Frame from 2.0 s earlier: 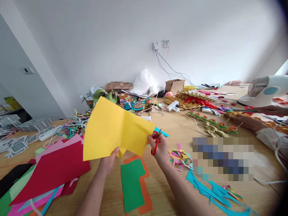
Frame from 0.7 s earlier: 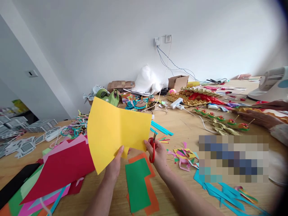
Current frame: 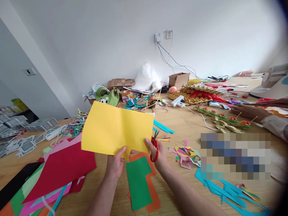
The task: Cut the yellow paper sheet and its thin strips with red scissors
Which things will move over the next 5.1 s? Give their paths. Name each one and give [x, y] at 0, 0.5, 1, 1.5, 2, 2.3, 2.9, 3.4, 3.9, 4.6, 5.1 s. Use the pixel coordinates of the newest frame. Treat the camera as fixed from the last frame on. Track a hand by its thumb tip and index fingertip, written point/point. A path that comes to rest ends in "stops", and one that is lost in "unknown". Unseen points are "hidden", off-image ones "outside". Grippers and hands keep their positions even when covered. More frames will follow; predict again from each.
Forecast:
yellow paper sheet: [117, 130] [130, 132] [128, 130] [120, 131] stops
left hand: [127, 146]/[125, 139] [128, 146]/[126, 143] [129, 146]/[126, 141] [129, 146]/[124, 139] [131, 147]/[126, 142] [132, 147]/[124, 139] [132, 147]/[124, 139] [131, 147]/[122, 138] [132, 147]/[122, 138] stops
right hand: [147, 138]/[143, 141] [146, 142]/[146, 143] [148, 138]/[148, 147] [145, 139]/[146, 148] [148, 136]/[147, 146] [149, 136]/[151, 146] [148, 137]/[153, 147] [148, 137]/[152, 147] [147, 137]/[151, 147] [149, 136]/[149, 145] [149, 136]/[149, 145]

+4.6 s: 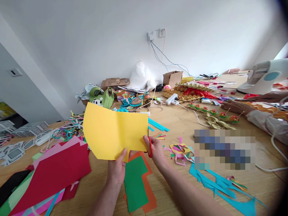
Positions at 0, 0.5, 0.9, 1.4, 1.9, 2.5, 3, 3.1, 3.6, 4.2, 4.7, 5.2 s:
right hand: [143, 136]/[144, 145] [143, 135]/[144, 145] [143, 135]/[145, 145] [144, 136]/[145, 145] [145, 135]/[144, 144] [145, 135]/[144, 144] [145, 135]/[143, 143] [145, 134]/[143, 142] [145, 135]/[142, 144] [148, 133]/[144, 142] stops

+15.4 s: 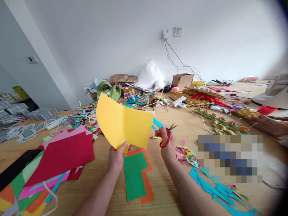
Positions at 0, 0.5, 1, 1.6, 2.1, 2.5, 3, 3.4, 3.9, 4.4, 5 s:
yellow paper sheet: [122, 124] [122, 125] [112, 124] [117, 125] [118, 124] [116, 124] [114, 126] [114, 126] [103, 126] [101, 127] [104, 127]
red scissors: [166, 136] [160, 138] [150, 143] [155, 141] [156, 140] [155, 141] [153, 143] [152, 144] [144, 148] [142, 150] [144, 149]
left hand: [129, 142]/[125, 136] [129, 141]/[125, 134] [124, 139]/[122, 134] [130, 142]/[130, 135] [129, 142]/[132, 138] [129, 141]/[132, 138] [127, 141]/[124, 134] [126, 140]/[119, 132] [120, 138]/[114, 130] [120, 138]/[113, 132] [122, 139]/[115, 131]
right hand: [162, 128]/[158, 131] [153, 130]/[153, 137] [142, 138]/[144, 141] [147, 136]/[149, 138] [148, 135]/[150, 137] [147, 136]/[149, 138] [145, 137]/[148, 141] [144, 137]/[147, 141] [138, 140]/[138, 148] [134, 143]/[135, 153] [136, 141]/[137, 151]

